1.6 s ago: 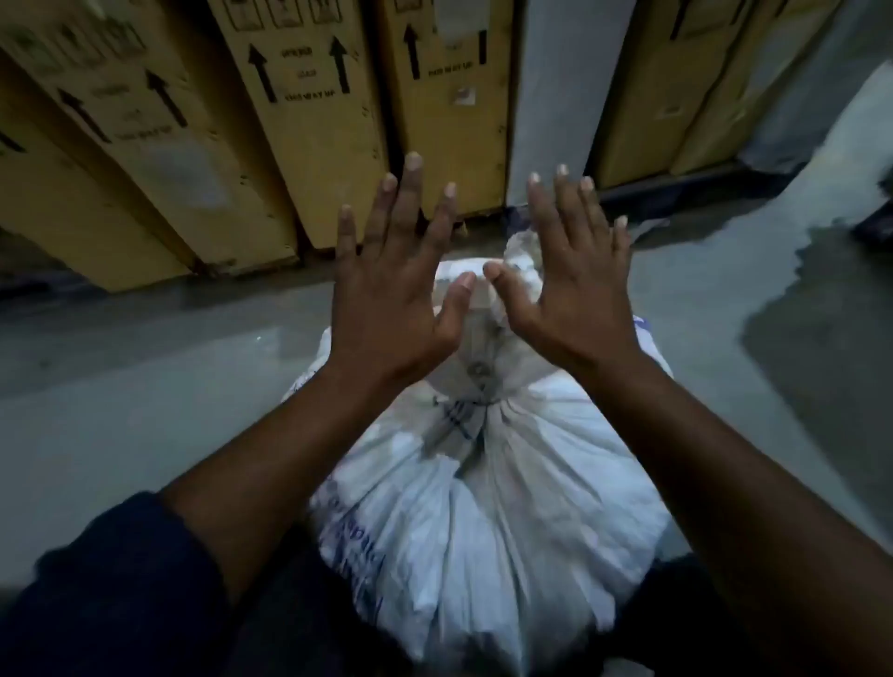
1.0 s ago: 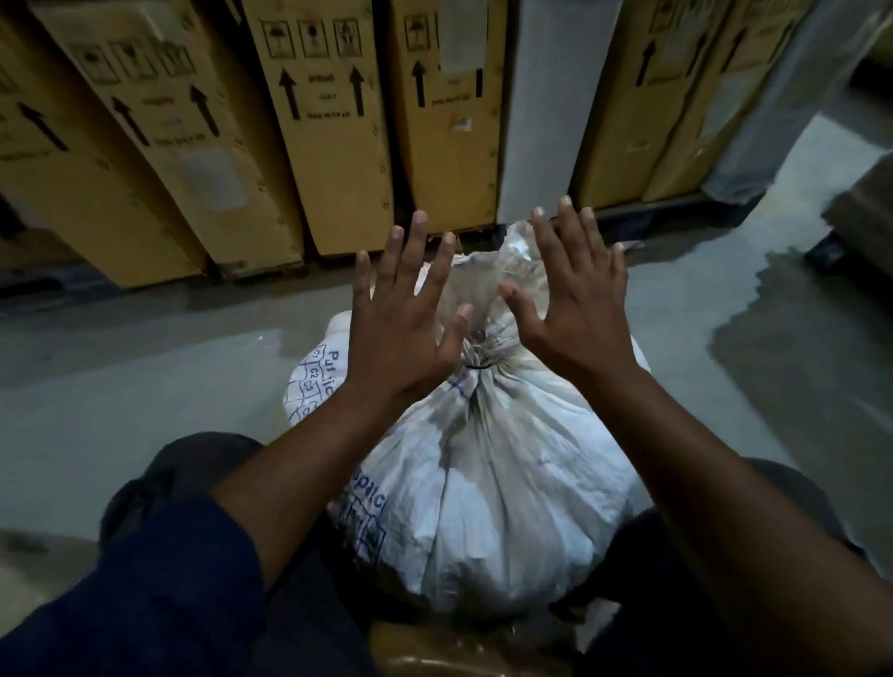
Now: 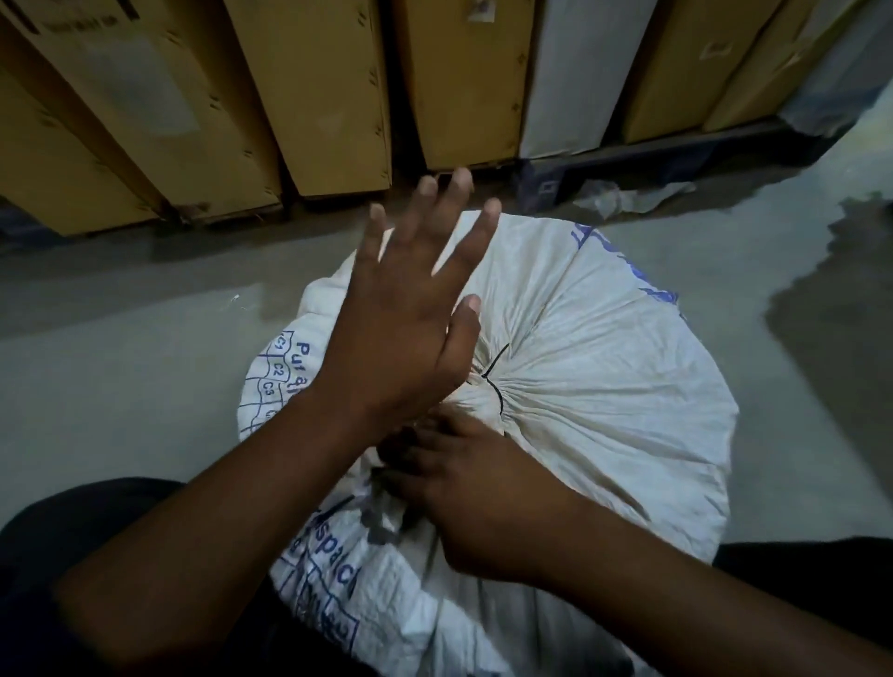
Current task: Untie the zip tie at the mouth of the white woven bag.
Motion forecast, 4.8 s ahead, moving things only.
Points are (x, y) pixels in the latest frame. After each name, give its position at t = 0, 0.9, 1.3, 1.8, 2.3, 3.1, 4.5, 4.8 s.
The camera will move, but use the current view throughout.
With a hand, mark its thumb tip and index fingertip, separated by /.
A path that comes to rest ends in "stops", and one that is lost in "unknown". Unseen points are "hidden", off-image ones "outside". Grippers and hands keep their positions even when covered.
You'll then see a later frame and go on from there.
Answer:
black zip tie: (490, 380) (490, 404) (490, 415) (489, 412) (498, 408) (501, 401) (511, 398) (513, 399)
left hand: (467, 296)/(484, 201) (499, 402)/(459, 427) (482, 413)/(464, 404) (493, 412)/(488, 403) (486, 410)/(508, 405) (491, 406)/(506, 401) (504, 398)/(510, 395) (512, 402)/(514, 399)
right hand: (440, 517)/(399, 489) (503, 408)/(502, 400) (486, 461)/(498, 374) (508, 409)/(499, 391) (520, 424)/(501, 415) (511, 413)/(505, 405) (527, 405)/(519, 402) (525, 404)/(516, 402)

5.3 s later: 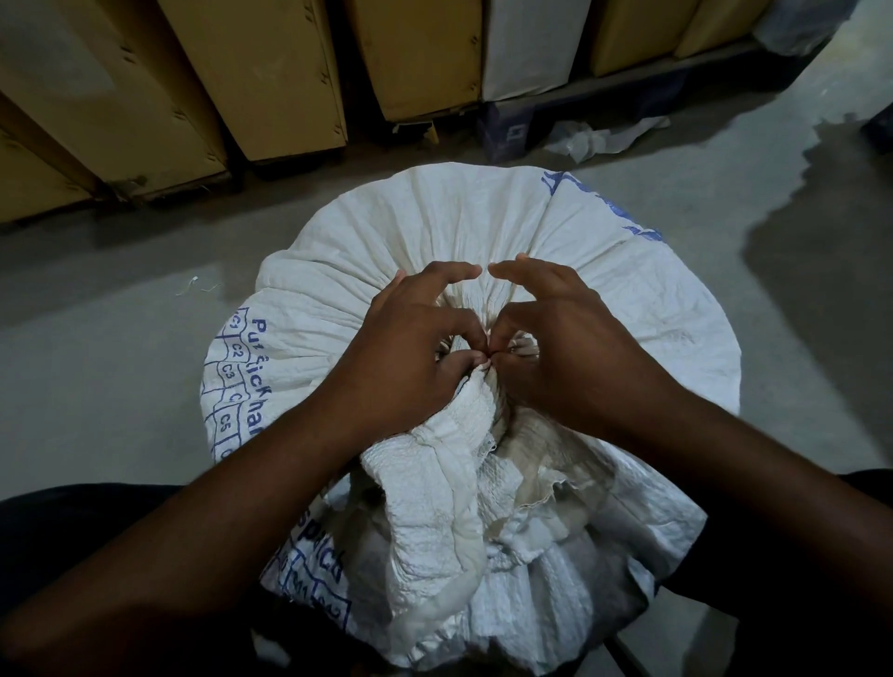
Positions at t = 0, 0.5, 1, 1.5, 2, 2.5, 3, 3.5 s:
black zip tie: (487, 356) (485, 349) (499, 324) (476, 290) (479, 264) outside hidden hidden
left hand: (483, 359)/(488, 354) (479, 351)/(486, 349) (495, 349)/(500, 337) (470, 287)/(467, 291) (485, 277)/(482, 272) outside unknown
right hand: (496, 364)/(492, 363) (499, 355)/(489, 353) (496, 292)/(497, 292) (500, 327)/(499, 314) (493, 293)/(495, 298) outside unknown

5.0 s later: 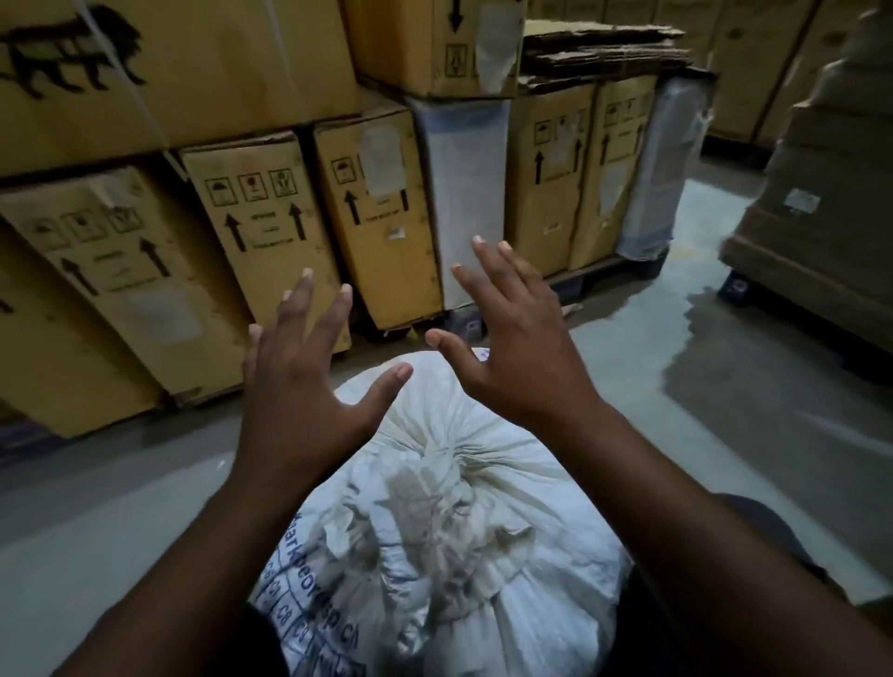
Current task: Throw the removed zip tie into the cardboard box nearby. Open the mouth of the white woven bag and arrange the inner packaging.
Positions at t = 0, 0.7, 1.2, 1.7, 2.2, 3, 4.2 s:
left hand: (405, 367)/(348, 285) (437, 417)/(408, 370) (420, 417)/(393, 371) (391, 394)/(377, 361) (433, 439)/(425, 409) (411, 441)/(406, 426) (435, 464)/(432, 453)
right hand: (433, 331)/(456, 269) (448, 424)/(459, 365) (429, 433)/(439, 373) (408, 541)/(387, 508) (484, 419)/(472, 411) (427, 428)/(414, 408) (458, 476)/(452, 466)

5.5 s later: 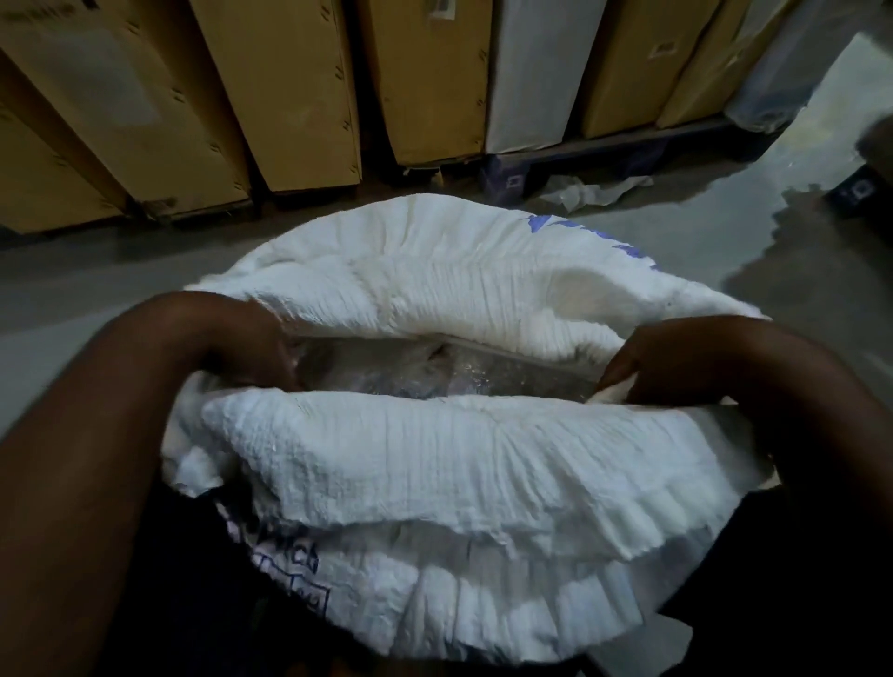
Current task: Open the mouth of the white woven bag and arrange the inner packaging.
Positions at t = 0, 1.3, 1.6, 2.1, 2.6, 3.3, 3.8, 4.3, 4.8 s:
white woven bag: (467, 426) (492, 398) (470, 408) (466, 453) (466, 453) (486, 396) (487, 412) (499, 459) (501, 445)
left hand: (294, 404)/(282, 393) (272, 275)/(133, 176) (334, 304)/(268, 156) (417, 432)/(375, 439) (432, 398)/(427, 376) (267, 165)/(263, 190) (392, 366)/(370, 326) (368, 532)/(369, 465) (353, 559)/(342, 519)
right hand: (621, 398)/(592, 402) (644, 276)/(746, 181) (560, 289)/(574, 232) (475, 502)/(480, 480) (485, 347)/(489, 369) (629, 231)/(686, 174) (536, 339)/(546, 286) (558, 500)/(542, 464) (526, 524)/(566, 521)

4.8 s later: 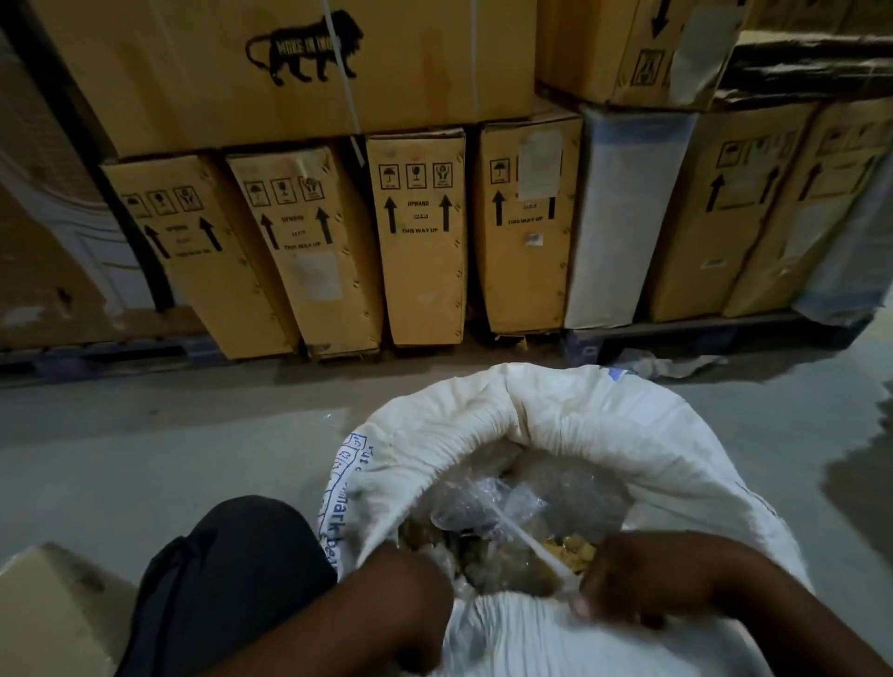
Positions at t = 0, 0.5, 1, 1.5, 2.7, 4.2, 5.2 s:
white woven bag: (555, 544) (555, 534) (550, 512) (554, 544) (555, 535) (567, 549) (545, 569)
left hand: (431, 622)/(425, 593) (492, 469)/(464, 378) (401, 443)/(395, 345) (449, 559)/(487, 465) (450, 354)/(443, 353) (446, 401)/(434, 397) (478, 524)/(431, 528)
right hand: (571, 604)/(608, 621) (603, 431)/(636, 364) (680, 408)/(711, 353) (580, 509)/(564, 453) (625, 424)/(664, 358) (696, 413)/(696, 415) (555, 598)/(556, 498)

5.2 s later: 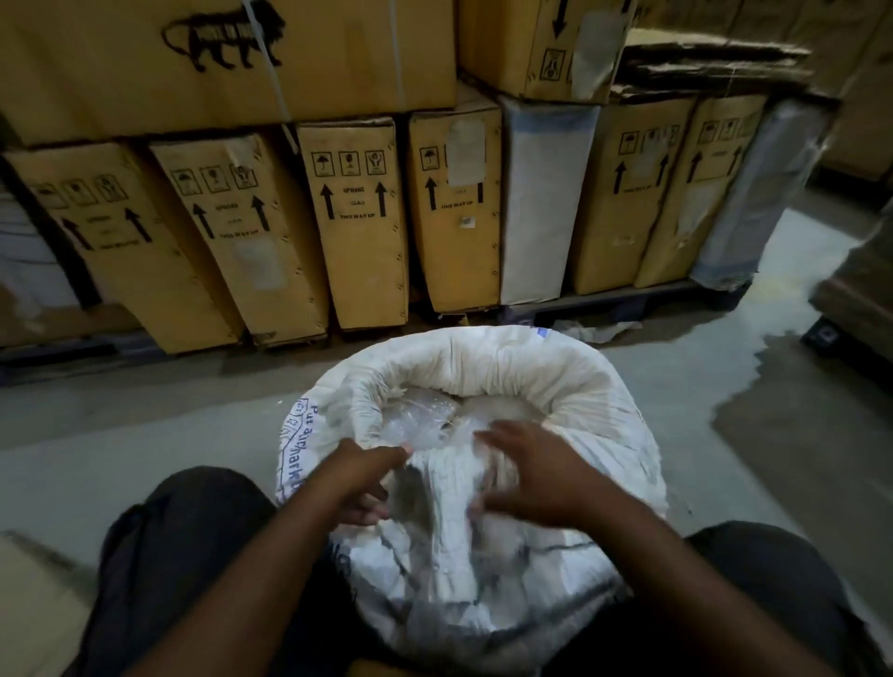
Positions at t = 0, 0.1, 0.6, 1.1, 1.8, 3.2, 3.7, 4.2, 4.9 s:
white woven bag: (470, 489) (468, 492) (450, 514) (456, 494) (464, 492) (464, 493) (465, 483) stops
left hand: (415, 461)/(377, 472) (409, 474)/(372, 444) (362, 576)/(367, 551) (407, 564)/(398, 454) (427, 461)/(424, 383) (473, 465)/(450, 385) (443, 585)/(455, 473) (450, 407)/(419, 350) (462, 425)/(439, 361)
right hand: (475, 505)/(477, 433) (493, 546)/(465, 464) (479, 666)/(498, 638) (504, 596)/(491, 475) (489, 465)/(470, 420) (458, 485)/(467, 399) (482, 575)/(452, 481) (483, 422)/(494, 361) (464, 422)/(483, 361)

